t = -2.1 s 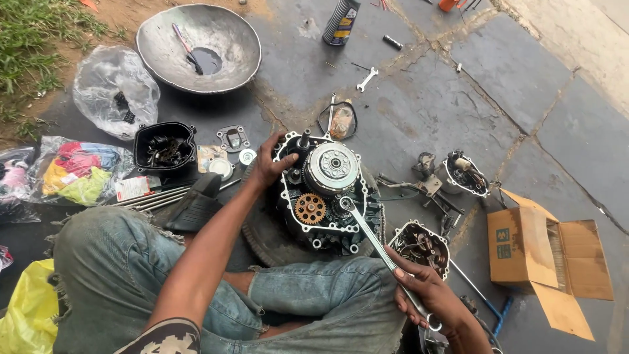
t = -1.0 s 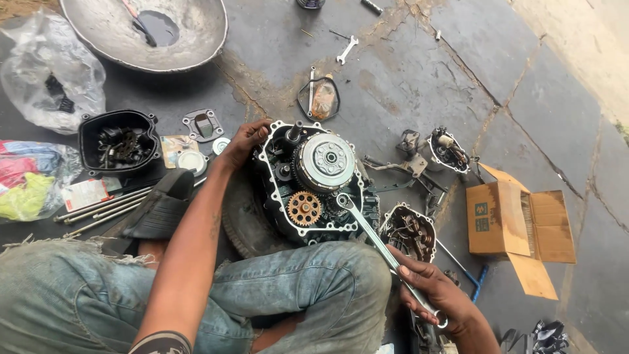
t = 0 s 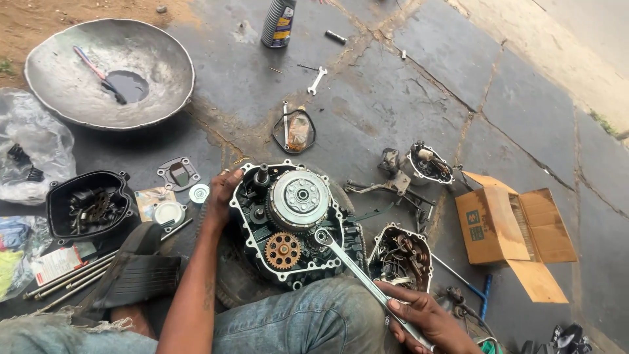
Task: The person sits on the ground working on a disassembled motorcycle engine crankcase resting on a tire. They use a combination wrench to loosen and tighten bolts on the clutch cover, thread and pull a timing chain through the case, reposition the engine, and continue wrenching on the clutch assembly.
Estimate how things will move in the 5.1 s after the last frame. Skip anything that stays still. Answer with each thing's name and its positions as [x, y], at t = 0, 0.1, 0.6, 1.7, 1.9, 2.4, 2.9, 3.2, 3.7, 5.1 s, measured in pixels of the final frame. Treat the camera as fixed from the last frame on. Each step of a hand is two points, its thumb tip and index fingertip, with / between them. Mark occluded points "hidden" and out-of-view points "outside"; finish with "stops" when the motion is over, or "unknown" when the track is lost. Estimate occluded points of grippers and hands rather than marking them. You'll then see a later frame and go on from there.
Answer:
engine crankcase with clutch and orange gear: [291, 224] [290, 224] [291, 224] [284, 228] [280, 227] [280, 222] [274, 211] [280, 211] [277, 211] [278, 206]
long silver ring wrench: [377, 293] [376, 293] [376, 295] [368, 304] [366, 307] [367, 301] [364, 291] [365, 290] [353, 270] [351, 291]
left hand: [238, 173]/[254, 177] [238, 173]/[251, 183] [237, 168]/[229, 194] [236, 173]/[246, 183] [231, 169]/[236, 191] [231, 229]/[220, 178] [254, 257]/[224, 218] [223, 216]/[241, 203] [219, 214]/[235, 205] [243, 219]/[239, 208]
right hand: [392, 302]/[376, 287] [393, 301]/[377, 287] [392, 304]/[379, 290] [385, 312]/[368, 294] [382, 313]/[363, 296] [383, 310]/[363, 294] [379, 297]/[360, 284] [379, 296]/[360, 285] [374, 292]/[363, 282] [365, 303]/[354, 287]

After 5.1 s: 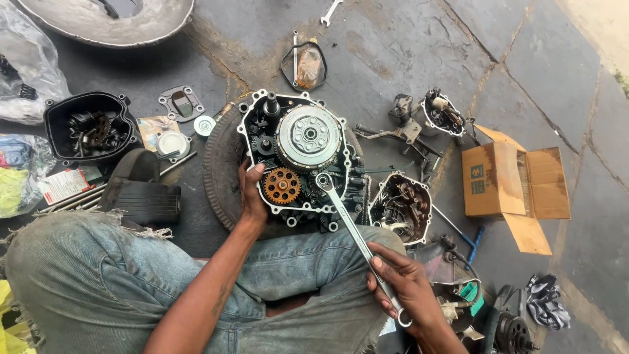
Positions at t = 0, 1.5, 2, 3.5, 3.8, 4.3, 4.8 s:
engine crankcase with clutch and orange gear: [297, 159] [303, 160] [303, 167] [296, 174] [293, 171] [296, 168] [301, 170]
long silver ring wrench: [364, 249] [362, 259] [364, 275] [356, 292] [352, 276] [347, 267] [347, 261]
left hand: [261, 169]/[254, 158] [260, 162]/[276, 166] outside/[396, 332] outside outside/[391, 352] outside [340, 284]/[350, 262]
right hand: [377, 261]/[366, 245] [367, 268]/[356, 252] [368, 271]/[360, 259] [376, 199]/[370, 205] [378, 198]/[363, 205] [375, 195]/[362, 210] [376, 203]/[365, 213]

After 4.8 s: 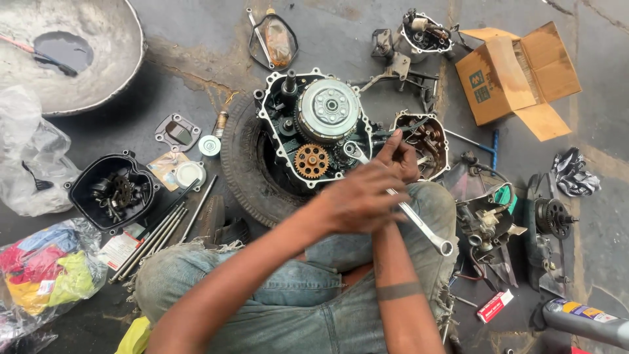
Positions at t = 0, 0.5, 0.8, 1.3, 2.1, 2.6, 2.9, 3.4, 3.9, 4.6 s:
engine crankcase with clutch and orange gear: [316, 130] [315, 131] [309, 145] [302, 155] [298, 156] [294, 155] [296, 155] [290, 153] [288, 141] [285, 143]
long silver ring wrench: [399, 201] [399, 201] [399, 201] [399, 201] [415, 171] [414, 173] [409, 174] [403, 174] [399, 175] [398, 176]
left hand: [399, 214]/[400, 192] [272, 81]/[277, 91] [256, 107]/[260, 113] [249, 137]/[225, 134] [486, 199]/[482, 181] [502, 199]/[483, 194] [495, 190]/[476, 197] [486, 196]/[479, 198] [477, 206]/[475, 206] [479, 212]/[476, 213]
right hand: [398, 131]/[390, 144] [394, 128]/[388, 144] [385, 118]/[384, 131] [370, 117]/[374, 130] [371, 120]/[375, 133] [385, 110]/[374, 133] [399, 115]/[373, 137] [392, 111]/[373, 140] [387, 104]/[371, 139] [384, 107]/[369, 139]

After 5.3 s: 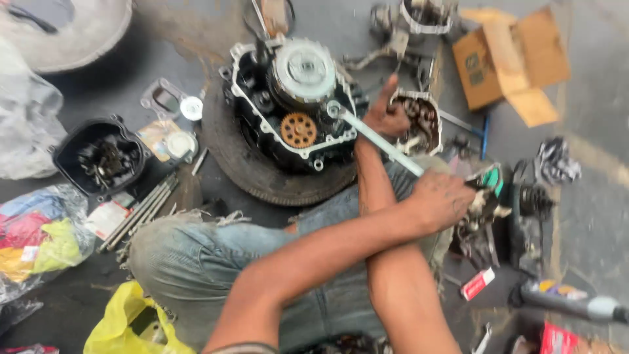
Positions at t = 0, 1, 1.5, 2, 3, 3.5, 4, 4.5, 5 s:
engine crankcase with clutch and orange gear: [293, 106] [324, 134] [333, 120] [333, 120] [333, 120] [333, 120] [333, 120] [333, 120] [311, 92]
long silver ring wrench: [389, 148] [380, 155] [366, 169] [361, 170] [379, 158] hidden hidden hidden hidden
metal timing chain: hidden hidden [432, 157] [432, 157] [432, 157] [432, 157] [432, 157] [397, 136] [386, 94]
small metal nut: [334, 109] [334, 109] [334, 109] [334, 109] [272, 203] [227, 270] hidden hidden hidden
left hand: [464, 202]/[461, 202] [323, 116]/[341, 105] [312, 121]/[328, 113] [323, 113]/[329, 109] [320, 118]/[317, 111] [216, 257]/[225, 258] outside [265, 25]/[217, 30] [238, 40]/[241, 58]
right hand: [392, 76]/[379, 117] [398, 149]/[380, 141] [393, 159]/[377, 147] [385, 157]/[371, 145] [407, 153]/[391, 145] unknown

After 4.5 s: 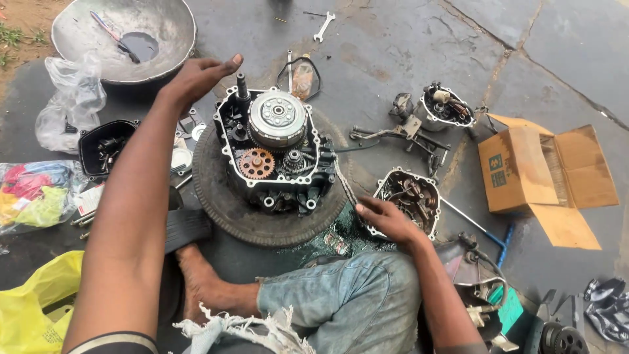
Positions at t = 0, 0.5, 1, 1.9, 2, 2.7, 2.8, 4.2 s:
engine crankcase with clutch and orange gear: [271, 148] [274, 128] [272, 135] [294, 156] [296, 155] [298, 145] [295, 144] [283, 149]
metal timing chain: [347, 189] [362, 151] [324, 88] stops
worn black tire: [271, 171] [271, 171] [274, 157] [283, 173] stops
left hand: [242, 65]/[222, 68] [238, 78]/[243, 94] [215, 105]/[215, 105] [201, 166]/[200, 173] [177, 141]/[178, 154] [249, 80]/[269, 102] [254, 80]/[269, 102] [253, 106]/[260, 129]
right hand: [362, 208]/[362, 198] [416, 137]/[410, 147] [335, 188]/[346, 193] [376, 166]/[377, 166] [387, 164]/[380, 166] [375, 145]/[363, 152] [372, 144]/[360, 151] [355, 135]/[346, 143]

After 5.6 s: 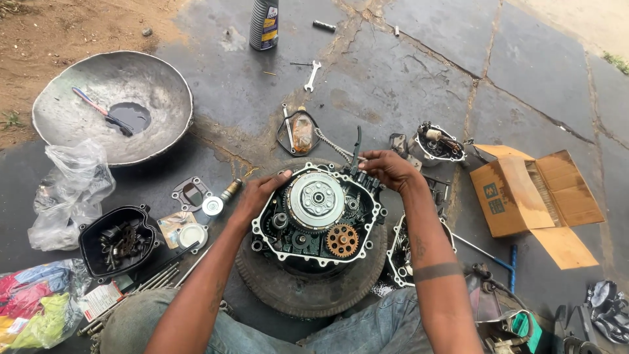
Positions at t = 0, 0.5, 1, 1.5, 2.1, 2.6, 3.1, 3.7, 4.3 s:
engine crankcase with clutch and orange gear: [318, 214] [319, 217] [321, 218] [315, 216] [314, 216] [316, 208] [322, 224] [333, 204] [336, 209]
metal timing chain: [334, 147] [383, 152] [380, 153] [397, 148] [405, 161] [399, 174] [404, 172] [395, 177] hidden
left hand: [285, 174]/[283, 183] [288, 177]/[280, 183] [289, 176]/[286, 183] [283, 173]/[284, 189] [281, 172]/[280, 185] [284, 172]/[278, 176] [291, 188]/[285, 181] [307, 215]/[299, 204] [308, 226]/[299, 209]
right hand: [365, 165]/[359, 154] [396, 123]/[400, 118] [398, 135]/[399, 125] [399, 129]/[410, 135] [425, 133]/[427, 140] [447, 151]/[434, 156] [438, 157]/[429, 153] [436, 155]/[428, 151] unknown

